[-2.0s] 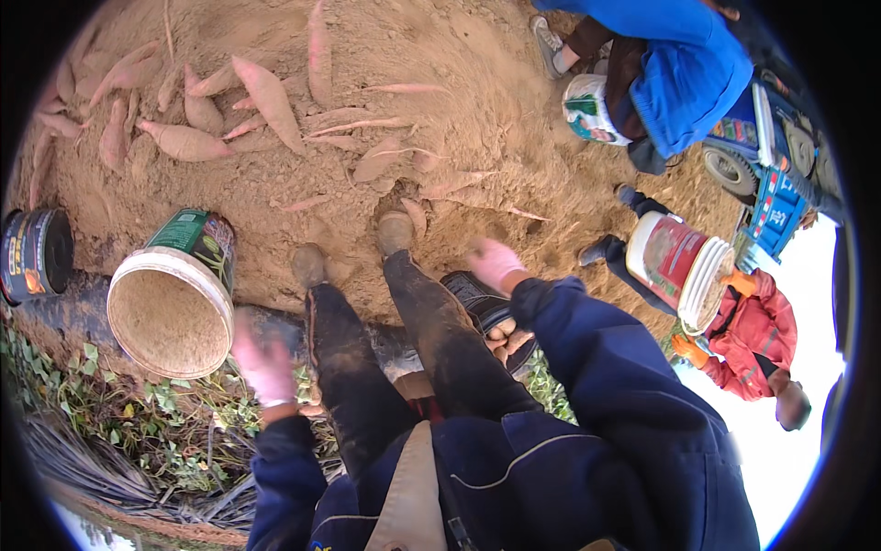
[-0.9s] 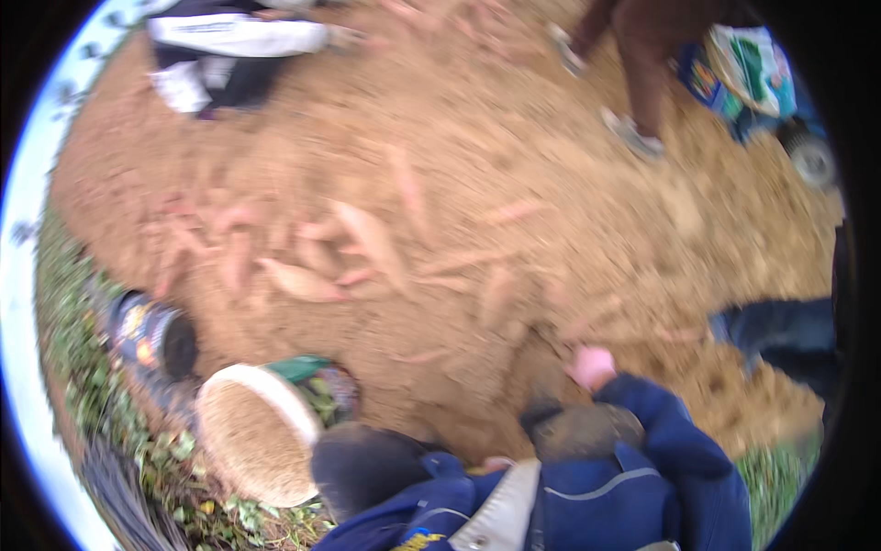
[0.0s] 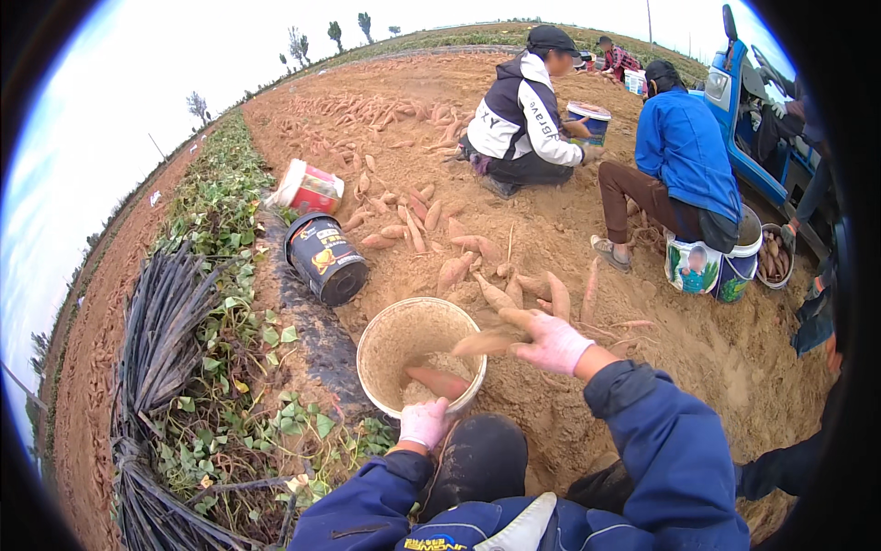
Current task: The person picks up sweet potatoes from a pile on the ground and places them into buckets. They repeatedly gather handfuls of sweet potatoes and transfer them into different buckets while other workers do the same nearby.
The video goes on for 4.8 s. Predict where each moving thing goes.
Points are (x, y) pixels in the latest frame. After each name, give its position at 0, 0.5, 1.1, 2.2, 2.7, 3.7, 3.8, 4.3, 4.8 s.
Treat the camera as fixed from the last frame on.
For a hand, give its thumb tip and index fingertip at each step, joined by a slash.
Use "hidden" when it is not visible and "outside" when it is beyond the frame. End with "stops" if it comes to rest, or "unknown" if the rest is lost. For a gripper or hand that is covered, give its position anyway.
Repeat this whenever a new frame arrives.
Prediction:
small sweet potato: (485, 342) (411, 385) (411, 385) (411, 385) (411, 385) hidden hidden hidden hidden
dusty pointed sweet potato: (658, 410) (658, 410) (658, 410) (638, 421) (646, 401) (498, 362) (520, 380) (528, 377) (544, 387)
left hand: (452, 417)/(441, 411) (442, 421)/(432, 414) (434, 428)/(429, 417) (435, 428)/(429, 420) (449, 425)/(439, 419) (456, 418)/(451, 410) (457, 418)/(451, 410) (451, 410)/(454, 390) (498, 392)/(525, 368)
right hand: (515, 347)/(507, 315) (627, 439)/(630, 427) (599, 460)/(606, 444) (637, 447)/(663, 418) (640, 437)/(651, 417) (459, 343)/(455, 323) (492, 346)/(490, 325) (636, 368)/(635, 359) (640, 394)/(658, 378)

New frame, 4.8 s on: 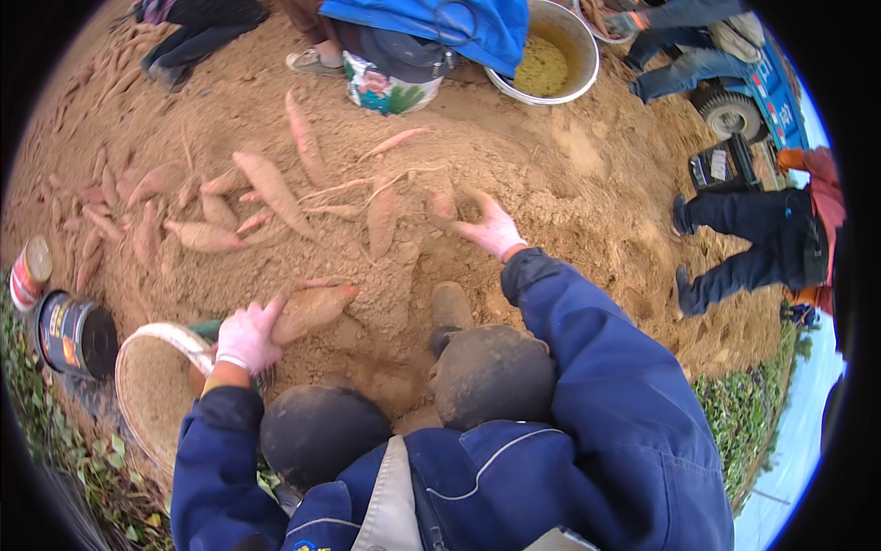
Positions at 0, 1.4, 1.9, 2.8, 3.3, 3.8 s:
dusty pointed sweet potato: (314, 310) hidden hidden (216, 385) hidden hidden
dusty sweet potato with long root: (381, 218) (381, 218) (381, 218) (406, 245) (168, 343) (207, 401)
left hand: (273, 349)/(280, 296) (215, 376)/(209, 342) (358, 247)/(341, 189) (417, 273)/(402, 227) (210, 347)/(157, 291) (203, 421)/(177, 405)
right hand: (452, 225)/(467, 189) (493, 179)/(506, 169) (533, 300)/(539, 282) (429, 240)/(417, 223) (281, 241)/(226, 209) (316, 396)/(258, 374)

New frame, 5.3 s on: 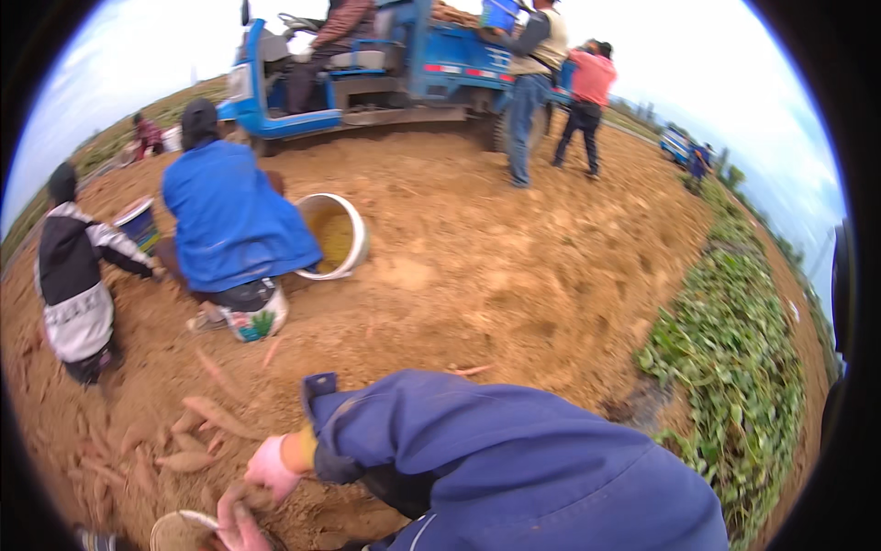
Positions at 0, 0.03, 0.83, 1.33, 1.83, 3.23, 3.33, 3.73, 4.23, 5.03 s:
thin pink sweet potato: (271, 353) (271, 353) (271, 353) (258, 371) (247, 387) (175, 531) hidden hidden hidden hidden
long slender sweet potato: (220, 375) (220, 375) (220, 375) (220, 375) (220, 375) (220, 375) (220, 375) (225, 384) (221, 413) (117, 427)
large long sweet potato: (220, 416) (220, 416) (220, 416) (220, 416) (220, 416) (220, 416) (220, 416) (220, 416) (219, 432) (98, 441)
left hand: (241, 504)/(239, 490) (244, 505)/(240, 489) (272, 511)/(254, 495) (286, 504)/(274, 488) (293, 495)/(280, 477) (308, 512)/(292, 493) (291, 505)/(273, 489) (224, 451)/(238, 468) (226, 435)/(224, 460) (104, 445)/(58, 425)
right hand: (284, 507)/(259, 489) (280, 505)/(259, 486) (326, 368)/(327, 360) (256, 379)/(248, 348) (261, 401)/(260, 387) (167, 467)/(154, 447) (187, 408)/(186, 390) (207, 394)/(214, 384) (222, 428)/(216, 422) (98, 434)/(78, 407)

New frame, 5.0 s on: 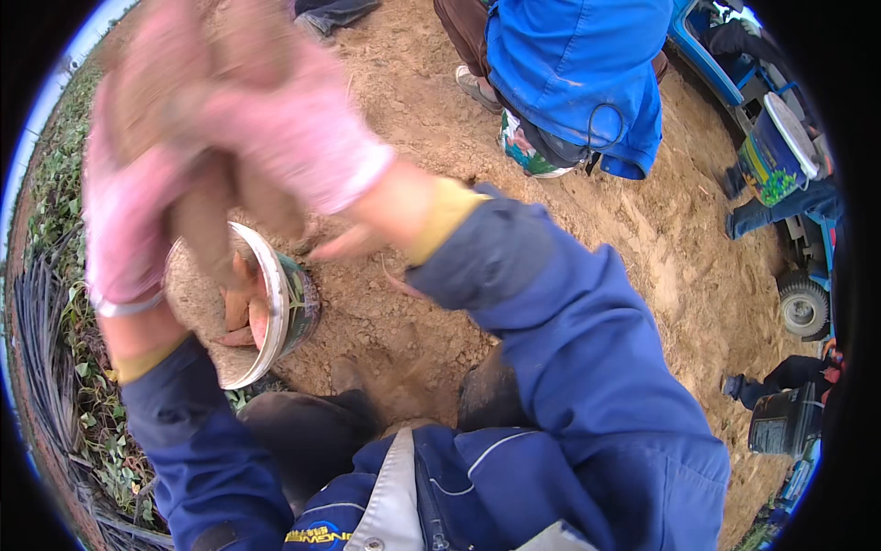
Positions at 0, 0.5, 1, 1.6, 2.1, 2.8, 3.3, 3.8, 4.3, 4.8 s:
long slender sweet potato: (262, 117) (215, 251) (215, 251) (215, 251) (215, 251) (215, 251) hidden hidden hidden hidden
large long sweet potato: (179, 138) (237, 307) hidden hidden hidden hidden hidden hidden hidden hidden
plump tapered sweet potato: (325, 185) (325, 185) (325, 185) (323, 191) (358, 183) (367, 217) (241, 153) (183, 306) stops
large reddish sweet potato: (351, 244) (344, 254) (408, 174) (396, 148) (390, 181) (400, 194) (314, 113) (228, 284) stops
left hand: (183, 155)/(152, 66) (229, 280)/(209, 248) (308, 235)/(294, 215) (276, 162)/(270, 172) (348, 156)/(335, 151) (352, 178)/(367, 193) (186, 106)/(224, 90) (200, 345)/(178, 319) (211, 367)/(219, 327) (281, 384)/(275, 365)
right hand: (179, 135)/(203, 55) (356, 283)/(336, 250) (401, 181)/(401, 176) (389, 125)/(388, 135) (370, 168)/(395, 161) (400, 187)/(399, 184) (307, 130)/(312, 87) (299, 298)/(285, 264) (484, 265)/(486, 250) (478, 223)/(472, 198)

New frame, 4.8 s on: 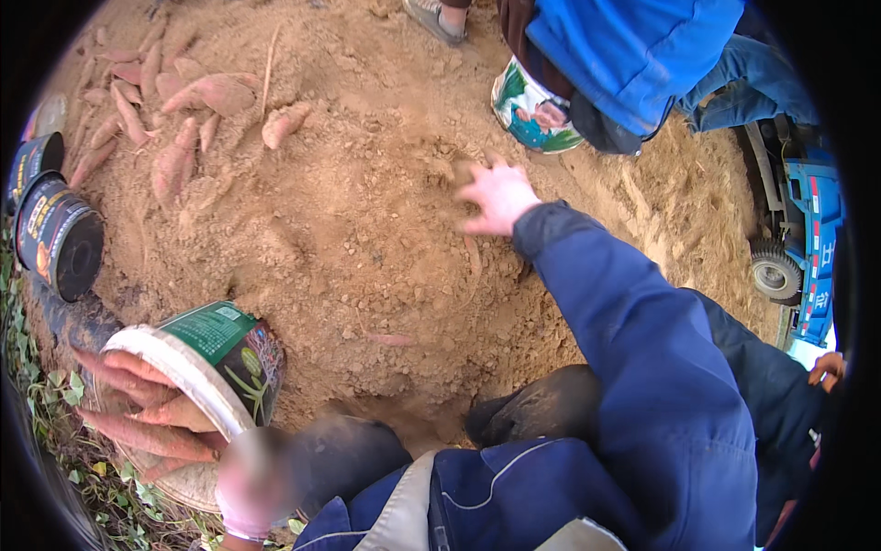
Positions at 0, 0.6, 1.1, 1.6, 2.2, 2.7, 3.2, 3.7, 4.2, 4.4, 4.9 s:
white bucket with green label: (193, 393) (199, 400) (199, 409) (222, 383) stops
black bucket with yellow print: (58, 237) (58, 237) (58, 237) (58, 237) (58, 237) (58, 237) (58, 237) (67, 242) (41, 224) (42, 220) (45, 227)
handful of short sweet potatoes: hidden hidden hidden (210, 99) (210, 99) (210, 99) (210, 99) (210, 99) (210, 99) (210, 99) (223, 120)
left hand: (276, 475)/(261, 456) (286, 492)/(272, 481) (294, 478)/(267, 443) outside outside unknown
right hand: (471, 228)/(458, 190) (519, 315)/(494, 283) (504, 321)/(494, 276) (815, 378)/(802, 362) (776, 282)/(755, 308) outside outside/(226, 14) (95, 224)/(110, 247) (111, 177)/(128, 192) (183, 146)/(200, 151) (240, 117)/(289, 102)

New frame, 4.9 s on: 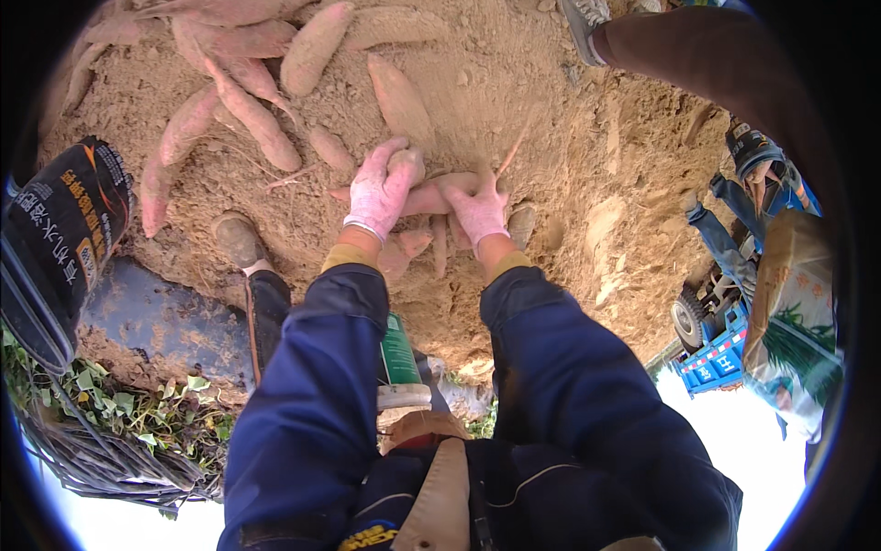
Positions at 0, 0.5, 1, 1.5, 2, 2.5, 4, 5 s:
handful of short sweet potatoes: (428, 189) (443, 213) (449, 230) (297, 396) (34, 299) hidden hidden hidden
stout pink sweet potato: (402, 252) (402, 252) (402, 252) (402, 252) (402, 252) (402, 252) (45, 232) hidden
curved pink sweet potato: (156, 193) (156, 193) (156, 193) (156, 193) (156, 193) (156, 193) (156, 193) (228, 204)
small thin red sweet potato: hidden hidden hidden hidden hidden hidden (438, 218) (360, 182)
left hand: (415, 168)/(402, 148) (439, 194)/(399, 160) (425, 238)/(412, 188) (256, 501)/(223, 366) (16, 347)/(26, 321) (205, 308)/(179, 277) (37, 348)/(38, 330) (245, 193)/(219, 182)
right hand: (444, 189)/(479, 163) (495, 217)/(488, 220) (479, 219)/(466, 217) (322, 427)/(326, 315) (88, 408)/(71, 356) (389, 230)/(397, 209) (161, 331)/(156, 302) (439, 206)/(448, 184)

